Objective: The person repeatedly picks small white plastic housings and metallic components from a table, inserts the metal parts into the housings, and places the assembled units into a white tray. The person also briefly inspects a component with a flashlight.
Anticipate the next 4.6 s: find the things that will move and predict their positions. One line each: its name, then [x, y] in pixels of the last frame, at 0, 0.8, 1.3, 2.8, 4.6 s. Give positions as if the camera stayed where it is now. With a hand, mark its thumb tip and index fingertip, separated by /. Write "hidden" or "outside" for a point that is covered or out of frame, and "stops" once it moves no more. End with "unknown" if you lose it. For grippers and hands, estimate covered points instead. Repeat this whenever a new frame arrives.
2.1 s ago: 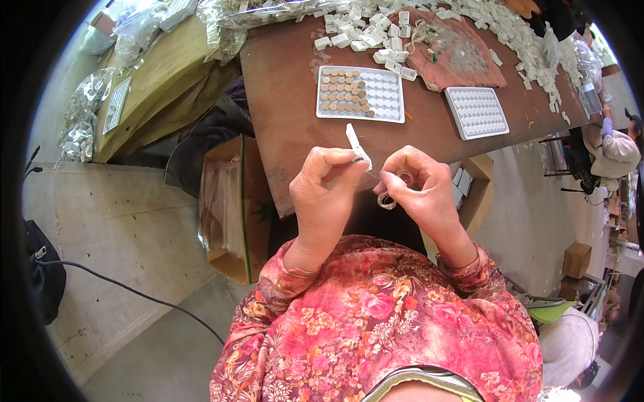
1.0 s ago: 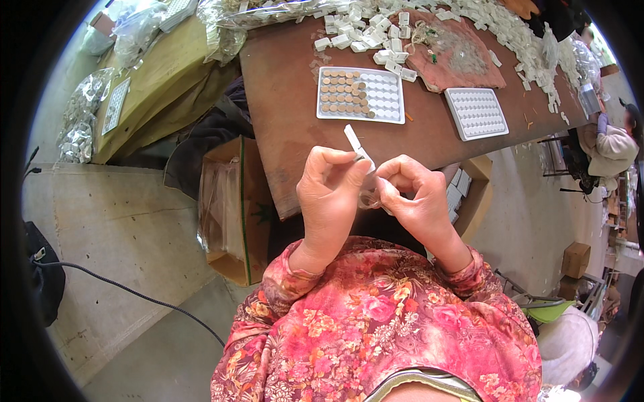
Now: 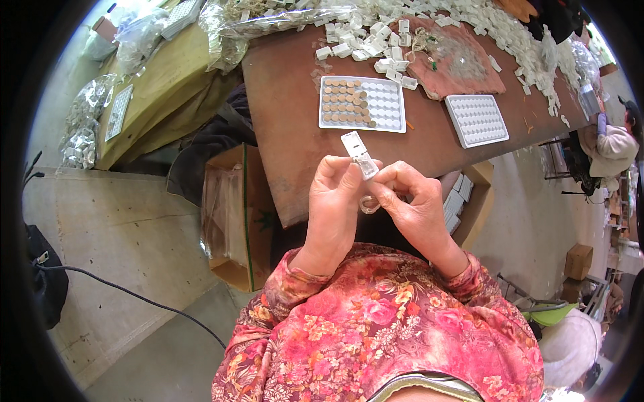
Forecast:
white hinged plastic housing: [360, 156] [366, 158] [367, 158] [406, 152] [352, 141]
coiled LED wire string: [369, 204] [401, 193] [379, 202] hidden hidden
left hand: [353, 167]/[352, 163] [358, 169]/[361, 159] [358, 169]/[357, 158] [405, 179]/[401, 154] [358, 156]/[352, 150]
right hand: [373, 186]/[373, 182] [376, 188]/[377, 180] [379, 190]/[380, 187] [408, 162]/[410, 167] unknown

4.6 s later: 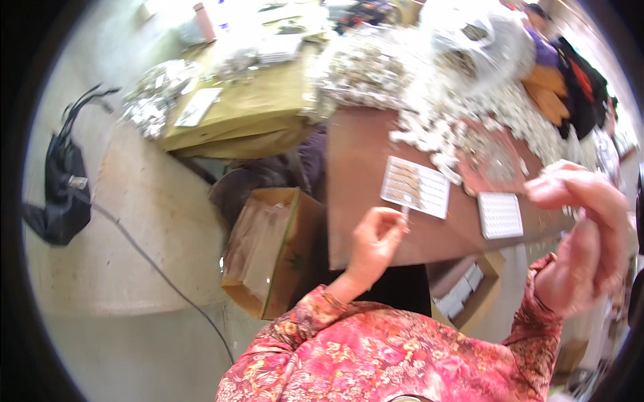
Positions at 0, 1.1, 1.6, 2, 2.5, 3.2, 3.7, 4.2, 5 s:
white hinged plastic housing: [404, 214] [412, 214] [383, 225] [381, 231] [392, 227] [389, 227] [397, 228] [410, 223] [423, 238]
coiled LED wire string: hidden [475, 165] [444, 219] [441, 241] [421, 273] [430, 264] [424, 252] [431, 265] [414, 272]
left hand: [406, 227]/[402, 221] [417, 216]/[422, 199] [412, 220]/[411, 207] [411, 228]/[416, 212] [418, 229]/[426, 225] [417, 230]/[422, 221] [407, 224]/[411, 210] [410, 234]/[409, 215] [415, 248]/[415, 240]
right hand: [576, 219]/[559, 163] [479, 167]/[481, 146] [434, 220]/[445, 193] [436, 230]/[435, 220] [427, 245]/[436, 229] [435, 245]/[443, 232] [429, 237]/[429, 230] [431, 234]/[423, 233] [428, 252]/[425, 250]

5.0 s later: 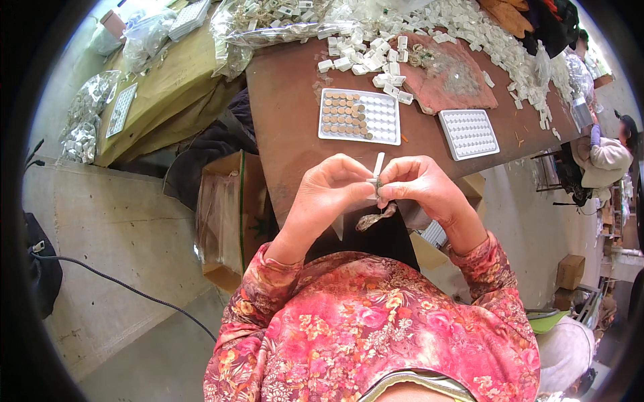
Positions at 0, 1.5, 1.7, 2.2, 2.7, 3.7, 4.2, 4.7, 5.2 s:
white hinged plastic housing: [376, 175] [366, 163] [362, 162] [359, 156] [358, 156] [345, 136] [347, 134] [354, 135] [356, 136]
coiled LED wire string: [374, 217] [405, 207] [405, 209] [389, 206] [393, 189] [355, 185] [363, 177] [371, 178] [363, 181]
left hand: [369, 188]/[368, 179] [365, 170]/[358, 166] [362, 167]/[354, 163] [360, 166]/[351, 163] [360, 166]/[349, 162] [334, 140]/[335, 136] [335, 141]/[344, 136] [346, 145]/[347, 137] [344, 143]/[350, 137]
right hand: [385, 191]/[382, 189] [385, 179]/[380, 183] [380, 179]/[376, 184] [375, 183]/[375, 181] [377, 179]/[379, 179] [364, 109]/[368, 105] [365, 96]/[362, 91] [363, 141]/[364, 132] [365, 143]/[358, 136]

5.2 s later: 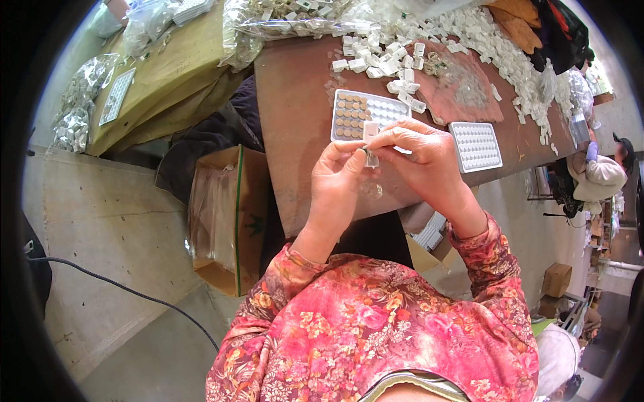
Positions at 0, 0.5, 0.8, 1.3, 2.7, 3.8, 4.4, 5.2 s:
white hinged plastic housing: [371, 144] [359, 138] [359, 137] [365, 139] [380, 171] [369, 157] [377, 163] [378, 160]
left hand: [358, 149]/[363, 143] [345, 148]/[352, 138] [344, 147]/[353, 138] [352, 149]/[356, 140] [364, 159]/[385, 149] [354, 154]/[360, 144] [365, 162]/[369, 150] [362, 154]/[374, 144]
right hand: [381, 152]/[375, 145] [377, 104]/[377, 98] [370, 113]/[373, 108] [371, 145]/[377, 136] [384, 181]/[384, 164] [466, 104]/[465, 96] [461, 100]/[461, 101] [393, 156]/[395, 150]

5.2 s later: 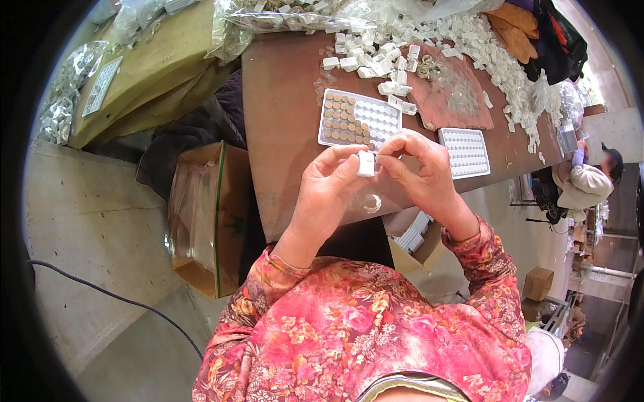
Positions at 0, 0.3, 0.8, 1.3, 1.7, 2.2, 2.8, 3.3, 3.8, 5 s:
coiled LED wire string: hidden hidden hidden hidden hidden hidden hidden [402, 145] [381, 200] [400, 189]
left hand: [350, 157]/[362, 147] [356, 161]/[368, 151] [361, 160]/[372, 152] [367, 165]/[374, 158] [347, 37]/[359, 3] [380, 26]/[387, 25] [380, 29]/[373, 26] [388, 131]/[392, 129] [368, 169]/[372, 157] [370, 172]/[372, 163]
right hand: [381, 161]/[384, 154] [382, 165]/[386, 158] [386, 164]/[391, 159] [387, 168]/[389, 166] [424, 182]/[421, 181] [432, 196]/[431, 193] [430, 178]/[426, 177] [416, 126]/[406, 122] [390, 190]/[384, 189] [394, 185]/[407, 174]

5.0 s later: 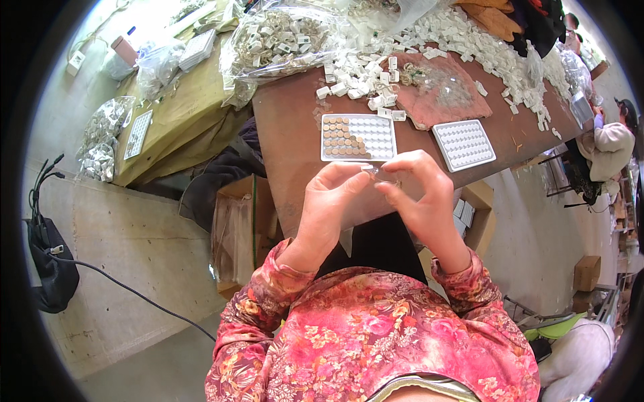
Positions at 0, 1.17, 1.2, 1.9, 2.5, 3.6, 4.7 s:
white hinged plastic housing: hidden [394, 133] [391, 142] [357, 177] [380, 204] [354, 183] [337, 154]
coiled LED wire string: [390, 185] [403, 193] [395, 194] [377, 222] [381, 252] [371, 226] [350, 197]
white hinged plastic housing: hidden [394, 133] [391, 142] [357, 177] [380, 204] [354, 183] [337, 154]
left hand: [361, 175]/[364, 168] [380, 120]/[383, 115] [371, 132]/[374, 127] [354, 195]/[350, 188] [371, 216]/[368, 208] [349, 193]/[346, 186] [326, 163]/[331, 155]
right hand: [385, 183]/[392, 170] [417, 173]/[414, 170] [407, 173]/[404, 169] [370, 190]/[368, 190] [375, 214]/[372, 212] [365, 208]/[369, 211] [364, 135]/[366, 131]

